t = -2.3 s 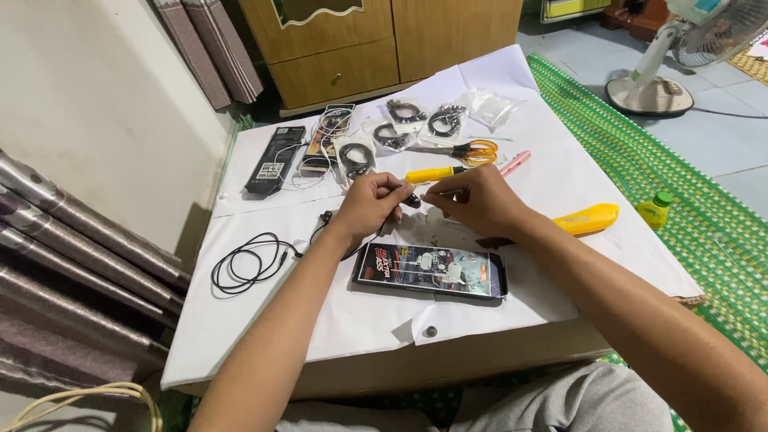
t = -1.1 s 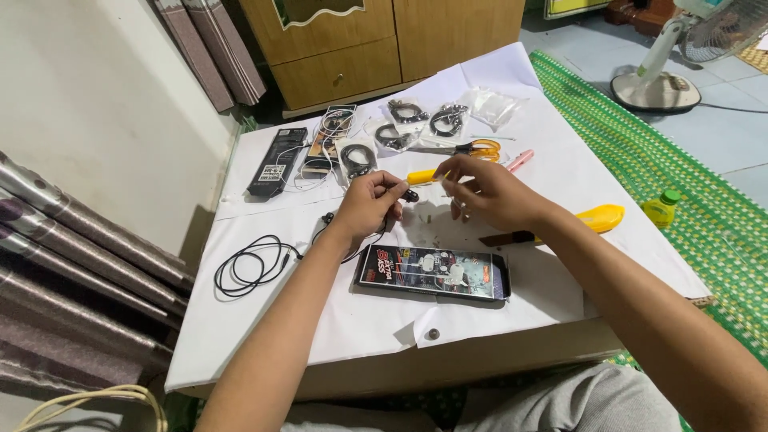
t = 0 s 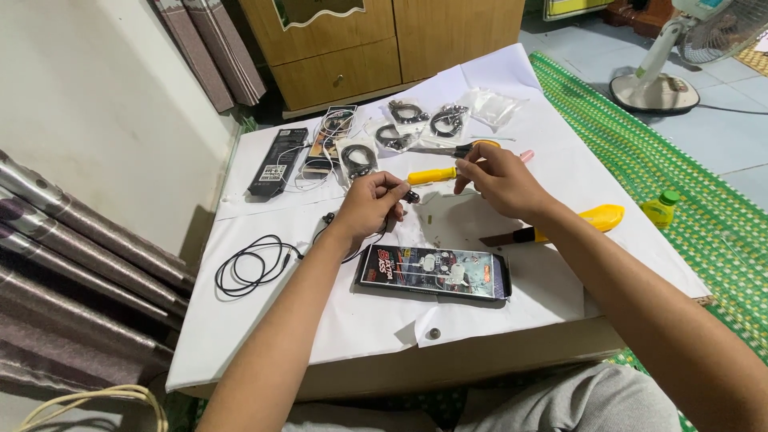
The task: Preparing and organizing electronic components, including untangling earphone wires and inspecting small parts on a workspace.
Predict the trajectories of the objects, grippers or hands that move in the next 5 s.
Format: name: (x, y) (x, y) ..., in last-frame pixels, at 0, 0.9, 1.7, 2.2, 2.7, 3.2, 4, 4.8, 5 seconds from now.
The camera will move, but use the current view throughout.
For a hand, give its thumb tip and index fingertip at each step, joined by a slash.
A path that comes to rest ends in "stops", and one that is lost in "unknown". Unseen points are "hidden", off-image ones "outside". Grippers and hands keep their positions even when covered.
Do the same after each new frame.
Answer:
thin white cotton swab: hidden hidden (454, 175) (477, 146) (483, 146) (427, 186) (424, 184) hidden hidden
right hand: (461, 165)/(458, 170) (456, 187)/(459, 182) (458, 178)/(459, 179) (474, 153)/(466, 143) (475, 150)/(469, 148) (436, 194)/(436, 177) (436, 182)/(432, 179) (454, 168)/(443, 164) (453, 168)/(443, 164)

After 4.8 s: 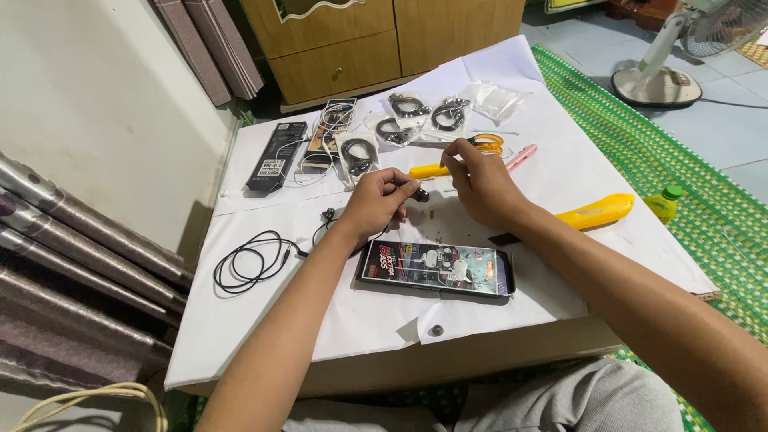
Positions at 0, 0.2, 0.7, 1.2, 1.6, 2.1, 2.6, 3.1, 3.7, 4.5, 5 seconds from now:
right hand: (455, 163)/(444, 158) (455, 162)/(444, 158) (458, 159)/(451, 152) (465, 151)/(464, 140) (475, 169)/(474, 169) (478, 193)/(476, 190) (459, 195)/(448, 188) (448, 208)/(443, 204) stops

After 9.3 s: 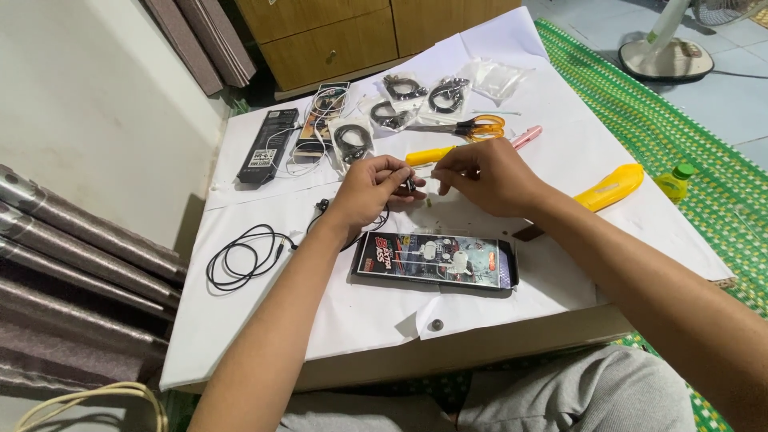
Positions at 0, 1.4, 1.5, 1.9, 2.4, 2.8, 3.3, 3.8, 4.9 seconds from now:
pink-handled small tool: (526, 137) (526, 137) (526, 137) (518, 143) (510, 149) (498, 155) (476, 149) (431, 176) (415, 176)
right hand: (448, 178)/(437, 179) (448, 189)/(436, 192) (447, 178)/(434, 182) (458, 160)/(451, 161) (533, 142)/(515, 131) (515, 163)/(512, 153) (479, 159)/(481, 167) (440, 175)/(443, 189) (423, 174)/(439, 193)

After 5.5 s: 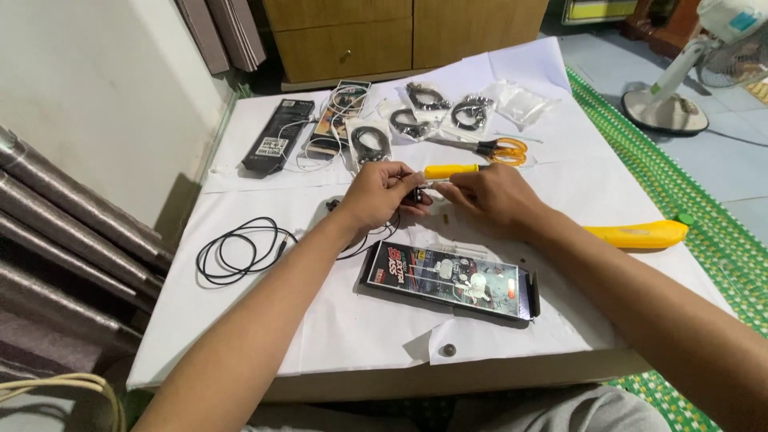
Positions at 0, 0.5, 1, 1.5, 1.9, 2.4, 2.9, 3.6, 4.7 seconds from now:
black wired earphones: (415, 194) (416, 192) (417, 193) (417, 195) (415, 191) (413, 192) (381, 163) (395, 175) (383, 216)
pink-handled small tool: (437, 186) (436, 189) (438, 185) (440, 183) (439, 186) (441, 187) (478, 139) (452, 179) (449, 177)
left hand: (421, 170)/(421, 184) (420, 169)/(422, 184) (422, 170)/(423, 185) (424, 169)/(426, 185) (424, 164)/(423, 184) (427, 163)/(422, 186) (386, 127)/(394, 153) (404, 149)/(408, 166) (395, 203)/(396, 211)
right hand: (441, 187)/(467, 211) (440, 192)/(462, 215) (442, 188)/(465, 212) (446, 185)/(468, 210) (440, 191)/(464, 210) (444, 189)/(466, 210) (480, 141)/(489, 180) (455, 182)/(476, 198) (454, 179)/(465, 190)

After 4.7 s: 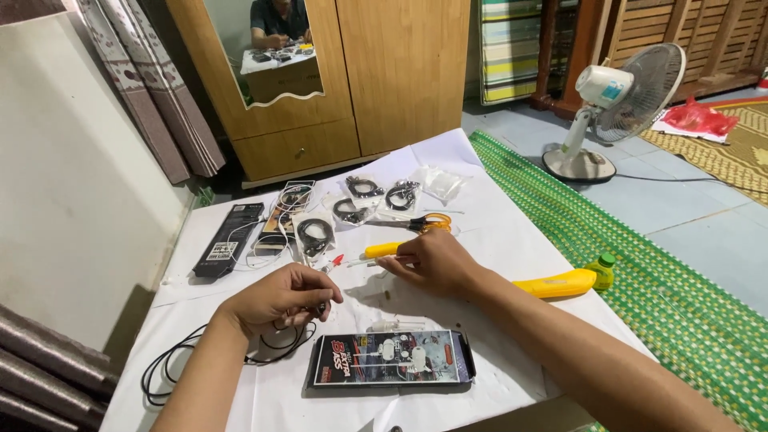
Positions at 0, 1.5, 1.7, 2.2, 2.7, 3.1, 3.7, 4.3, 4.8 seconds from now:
black wired earphones: (319, 308) (342, 283) (347, 282) (358, 280) (360, 278) (363, 275) stops
left hand: (329, 294)/(332, 301) (338, 279)/(342, 264) (348, 275)/(351, 260) (355, 284)/(361, 268) (359, 279)/(364, 271) stops
right hand: (382, 263)/(398, 270) (381, 262)/(394, 266) (382, 263)/(395, 271) (382, 268)/(404, 283) (383, 270)/(408, 282) (385, 270)/(398, 282) (388, 275)/(393, 276) (385, 278)/(388, 270) (384, 278)/(387, 273)

